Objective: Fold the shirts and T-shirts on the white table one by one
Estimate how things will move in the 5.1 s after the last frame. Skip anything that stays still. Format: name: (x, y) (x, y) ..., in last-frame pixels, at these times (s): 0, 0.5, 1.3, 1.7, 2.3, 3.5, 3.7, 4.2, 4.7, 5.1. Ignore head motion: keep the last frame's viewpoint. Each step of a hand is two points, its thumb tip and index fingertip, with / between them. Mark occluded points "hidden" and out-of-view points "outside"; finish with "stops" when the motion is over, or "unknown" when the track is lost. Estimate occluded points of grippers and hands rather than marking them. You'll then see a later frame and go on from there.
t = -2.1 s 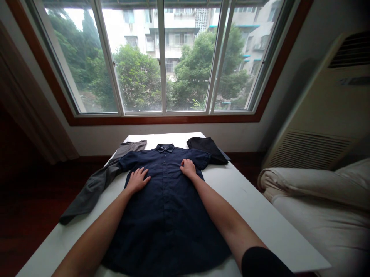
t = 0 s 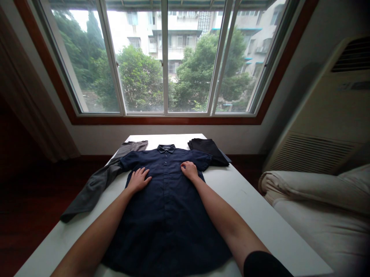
right hand: (182, 167)/(181, 167) (182, 167)/(181, 167) (182, 168)/(181, 166) (182, 168)/(182, 167) (181, 168)/(182, 167) (174, 172)/(175, 164) (169, 175)/(168, 168) (169, 175)/(169, 167) (181, 168)/(183, 162) (168, 169)/(168, 164)

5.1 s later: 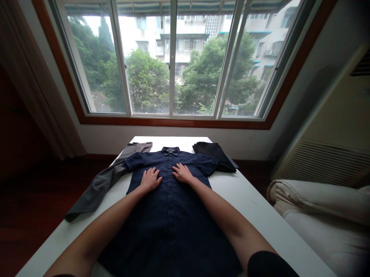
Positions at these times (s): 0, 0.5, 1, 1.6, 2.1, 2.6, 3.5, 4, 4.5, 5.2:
left hand: (162, 177)/(159, 171) (159, 164)/(154, 159) (168, 159)/(165, 154) (173, 164)/(172, 158) (200, 169)/(198, 163) (198, 181)/(201, 174) (173, 176)/(175, 169) unknown
right hand: (172, 173)/(173, 167) (180, 164)/(184, 159) (175, 158)/(177, 154) (206, 156)/(210, 152) unknown

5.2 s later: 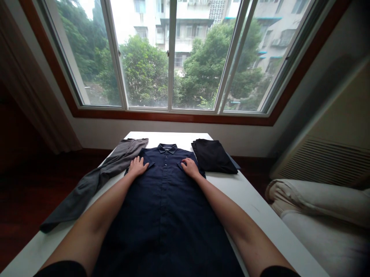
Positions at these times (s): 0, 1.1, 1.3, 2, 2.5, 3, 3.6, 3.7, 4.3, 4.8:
left hand: (149, 163)/(143, 158) (151, 169)/(148, 162) (151, 167)/(148, 160) (148, 182)/(148, 174) (131, 231)/(139, 209) (128, 182)/(130, 175) (127, 160)/(126, 157) (127, 159)/(126, 156) (146, 155)/(145, 153) (150, 152)/(146, 148)
right hand: (182, 163)/(182, 162) (180, 166)/(183, 161) (180, 165)/(183, 160) (184, 177)/(186, 169) (180, 210)/(178, 194) (177, 231)/(174, 207) (178, 228)/(173, 205) (177, 227)/(173, 205) (178, 225)/(174, 203) (181, 225)/(175, 202)

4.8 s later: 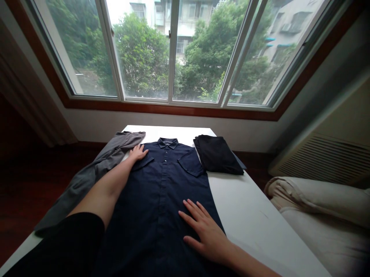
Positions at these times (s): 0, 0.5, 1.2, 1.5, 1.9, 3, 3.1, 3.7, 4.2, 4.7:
navy short-sleeved button-up shirt: (162, 198) (162, 198) (162, 198) (162, 198) (162, 198) (159, 211) (159, 214) (157, 224) (152, 237) (150, 236)
left hand: (148, 150)/(143, 145) (144, 159)/(141, 153) (143, 210)/(149, 194) (116, 272)/(132, 242) outside outside outside outside outside outside
right hand: (185, 241)/(177, 212) (190, 182)/(190, 171) (188, 191)/(188, 179) (206, 238)/(199, 217) outside outside outside outside outside outside

